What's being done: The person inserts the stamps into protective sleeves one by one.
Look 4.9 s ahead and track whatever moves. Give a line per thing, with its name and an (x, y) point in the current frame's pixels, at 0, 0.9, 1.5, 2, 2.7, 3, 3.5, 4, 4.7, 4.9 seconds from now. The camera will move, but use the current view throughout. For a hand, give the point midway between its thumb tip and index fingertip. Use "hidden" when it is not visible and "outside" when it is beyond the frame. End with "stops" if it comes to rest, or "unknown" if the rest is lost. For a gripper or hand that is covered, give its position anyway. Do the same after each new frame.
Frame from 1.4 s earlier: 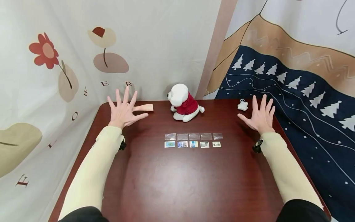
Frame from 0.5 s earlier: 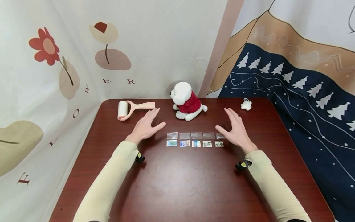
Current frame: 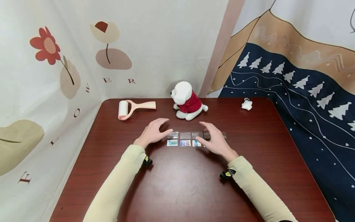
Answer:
teal-green postage stamp: (172, 142) (172, 142) (172, 142) (172, 142) (172, 142) (171, 144) (172, 142) (177, 138) (182, 132) (183, 131)
left hand: (165, 125) (170, 131) (169, 132) (169, 132) (167, 133) (167, 134) stops
right hand: (193, 130) (172, 140) (168, 140) (168, 142) (167, 143) (168, 144) (169, 142) (173, 136) (179, 130) (180, 130)

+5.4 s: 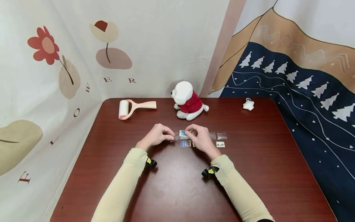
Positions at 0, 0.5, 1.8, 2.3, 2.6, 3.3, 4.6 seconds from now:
clear plastic stamp sleeve: (175, 138) (175, 138) (177, 138) (176, 134) (178, 134) (183, 132) (181, 138)
left hand: (170, 138) (171, 138) (175, 135) (176, 136) (175, 135) (175, 133) (178, 134)

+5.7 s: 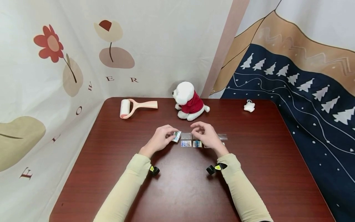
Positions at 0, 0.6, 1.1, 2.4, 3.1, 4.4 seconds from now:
left hand: (172, 134) (170, 138) (170, 139) (178, 133) (182, 135) (182, 135)
right hand: (187, 130) (187, 131) (188, 133) (182, 141) (181, 142) (182, 145)

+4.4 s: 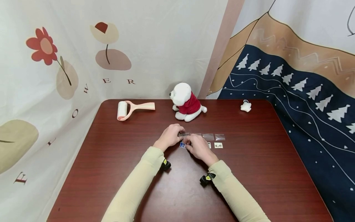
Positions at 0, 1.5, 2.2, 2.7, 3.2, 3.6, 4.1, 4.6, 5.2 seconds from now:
blue-purple postage stamp: (183, 145) (188, 139) (193, 132) (192, 132) (191, 133) (190, 135) (190, 135) stops
right hand: (180, 145) (186, 139) (190, 130) (189, 130) (188, 132) (188, 133) (187, 133) stops

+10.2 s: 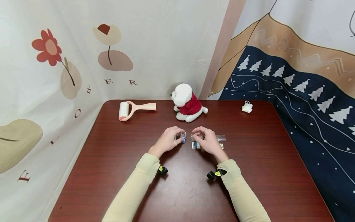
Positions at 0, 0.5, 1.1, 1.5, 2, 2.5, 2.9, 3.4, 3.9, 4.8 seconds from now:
left hand: (179, 136) (179, 138) (179, 139) (180, 138) (182, 138) (186, 137) (190, 136) (191, 136) (191, 135) (189, 134)
right hand: (188, 135) (188, 135) (189, 135) (190, 135) (193, 136) (194, 141) (193, 144) stops

